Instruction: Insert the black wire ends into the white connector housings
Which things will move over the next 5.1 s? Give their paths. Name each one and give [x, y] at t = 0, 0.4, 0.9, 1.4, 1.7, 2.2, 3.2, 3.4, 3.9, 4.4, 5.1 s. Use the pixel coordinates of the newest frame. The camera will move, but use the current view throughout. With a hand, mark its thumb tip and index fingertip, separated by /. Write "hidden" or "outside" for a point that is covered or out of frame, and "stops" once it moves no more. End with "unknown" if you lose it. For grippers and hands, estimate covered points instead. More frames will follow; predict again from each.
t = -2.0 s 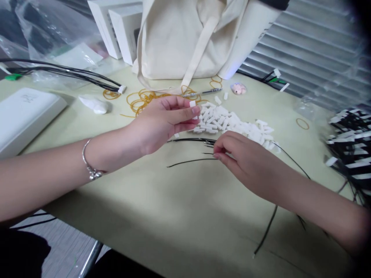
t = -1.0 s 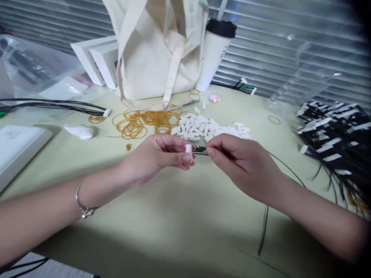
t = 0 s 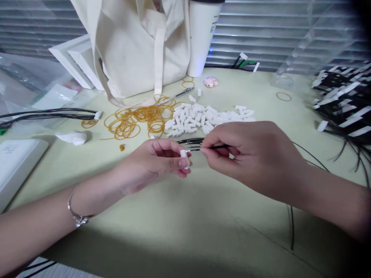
white connector housing: [184, 158] [185, 164] [185, 165] [185, 166] [189, 167] [190, 162] [189, 170] [188, 171] [188, 173] [189, 177] [196, 193]
thin black wire: [217, 148] [212, 154] [213, 154] [211, 158] [208, 159] [240, 160] hidden hidden hidden hidden [245, 189]
thin black wire: hidden hidden hidden hidden hidden [306, 220] [200, 166] [199, 164] [198, 166] [195, 171] [242, 185]
left hand: [189, 164]/[187, 158] [190, 168]/[188, 163] [193, 172]/[187, 166] [191, 173]/[185, 169] [194, 172]/[189, 169] [195, 166]/[190, 166] [194, 174]/[191, 168] [193, 176]/[191, 169] [192, 177]/[192, 174] [197, 182]/[192, 179] [200, 203]/[196, 199]
right hand: [209, 150]/[209, 156] [202, 157]/[204, 162] [199, 156]/[203, 166] [195, 160]/[198, 167] [191, 157]/[195, 165] [322, 237]/[319, 249] [209, 172]/[211, 173] [209, 171]/[209, 170] [210, 170]/[209, 169] [204, 175]/[202, 175] [198, 146]/[198, 144]

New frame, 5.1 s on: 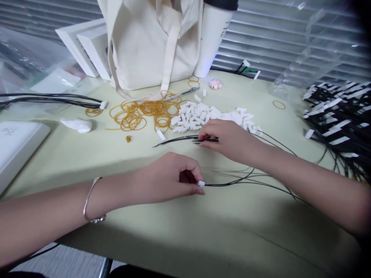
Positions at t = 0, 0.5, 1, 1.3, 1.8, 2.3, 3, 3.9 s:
white connector housing: [201, 185] [200, 177] [196, 155] [198, 158] [199, 161] stops
thin black wire: [246, 181] [261, 183] [256, 162] hidden hidden hidden hidden hidden
thin black wire: [243, 178] [258, 170] hidden hidden hidden hidden hidden hidden
small bunch of black wires: [212, 140] [256, 148] [325, 182] [228, 166] [228, 168] [225, 171] stops
left hand: [206, 193]/[201, 189] [205, 185]/[199, 179] [202, 158]/[195, 155] [202, 161]/[198, 158] [205, 165]/[201, 161] stops
right hand: [202, 143]/[202, 141] [226, 84]/[217, 96] [248, 146]/[242, 153] [216, 164]/[214, 172] [215, 164]/[217, 175] [212, 167]/[211, 175] [212, 168]/[211, 178] [207, 168]/[208, 173]

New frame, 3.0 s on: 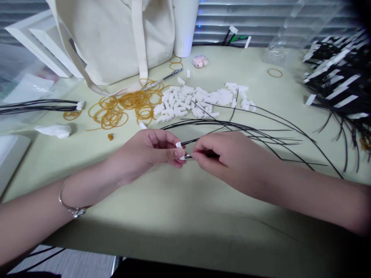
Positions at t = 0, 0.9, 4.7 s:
white connector housing: [180, 151] [180, 149] [187, 185]
small bunch of black wires: [212, 155] [210, 155] [265, 201]
left hand: [187, 154]/[184, 151] [188, 151]/[185, 149] [191, 193]/[201, 191]
right hand: [196, 154]/[199, 164] [191, 155]/[194, 159] [224, 138]/[217, 133]

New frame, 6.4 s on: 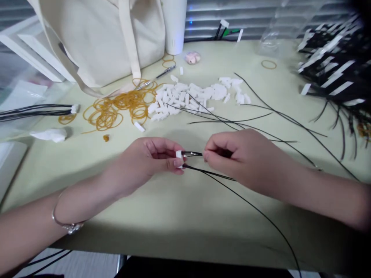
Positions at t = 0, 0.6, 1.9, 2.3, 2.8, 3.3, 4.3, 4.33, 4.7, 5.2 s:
small bunch of black wires: [223, 176] [222, 178] [194, 165] [192, 166] [236, 170] [228, 172] [215, 171] [215, 171] [198, 169] [199, 170]
small bunch of black wires: [223, 153] [219, 153] [209, 152] [204, 157] [246, 123] [200, 138] [215, 148] [215, 148] [210, 156] [209, 156]
right hand: [207, 155]/[216, 167] [203, 155]/[214, 169] [194, 156]/[197, 155] [192, 155]/[192, 155] [235, 104]/[217, 119] [209, 141]/[192, 140] [204, 148]/[205, 150] [204, 148]/[205, 150] [199, 152]/[199, 155] [193, 152]/[195, 156]

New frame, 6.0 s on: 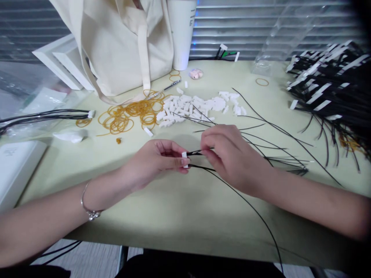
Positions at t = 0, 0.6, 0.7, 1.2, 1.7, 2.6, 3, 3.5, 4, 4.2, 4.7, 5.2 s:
white connector housing: [185, 159] [186, 161] [186, 161] [186, 162] [186, 164] [181, 152] [182, 153] [183, 154] [183, 155] [182, 153] [180, 151] [180, 149]
small bunch of black wires: [206, 168] [200, 169] [200, 169] [201, 170] [196, 169] [231, 164] hidden hidden hidden hidden hidden hidden
small bunch of black wires: [209, 150] [196, 155] [196, 156] [196, 157] [194, 158] [230, 148] [208, 145] [201, 148] hidden hidden hidden hidden
pair of thin black wires: hidden hidden hidden hidden hidden [222, 128] [226, 157] [219, 156] [209, 158] [205, 155] [197, 149] [205, 146]
left hand: [191, 162]/[186, 156] [192, 164]/[188, 158] [192, 166]/[188, 159] [193, 166]/[189, 160] [196, 167]/[189, 161] [186, 154]/[183, 149] [188, 155]/[185, 149] [189, 156]/[186, 150] [189, 155]/[186, 151] [189, 155]/[186, 151] [187, 152]/[185, 149] [185, 149]/[183, 145]
right hand: [206, 150]/[204, 153] [209, 156]/[203, 160] [208, 155]/[202, 159] [205, 156]/[201, 160] [196, 158]/[198, 163] [224, 130]/[225, 132] [218, 158]/[217, 164] [214, 157]/[216, 165] [200, 155]/[196, 159] [197, 155]/[194, 154] [197, 148]/[187, 146] [206, 150]/[209, 151]

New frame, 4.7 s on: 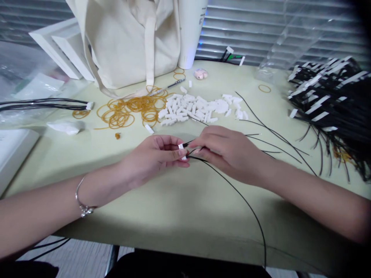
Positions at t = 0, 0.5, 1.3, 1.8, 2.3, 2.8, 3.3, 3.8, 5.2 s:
small bunch of black wires: hidden hidden [242, 145] [240, 142] [230, 142] [221, 141] [259, 141] [250, 142] hidden
pair of thin black wires: [200, 150] [208, 148] [209, 156] [196, 155] [225, 162] [230, 162] hidden hidden hidden
thin black wire: [232, 120] [232, 120] [232, 120] [232, 120] [225, 115] [218, 111] [212, 156] [197, 155] hidden
right hand: [200, 149]/[189, 147] [209, 152]/[211, 153] [199, 153]/[200, 156] [199, 155]/[197, 155] [197, 135]/[196, 132] [203, 110]/[201, 112] [199, 152]/[199, 156] [196, 155]/[192, 157] [270, 145]/[262, 138]

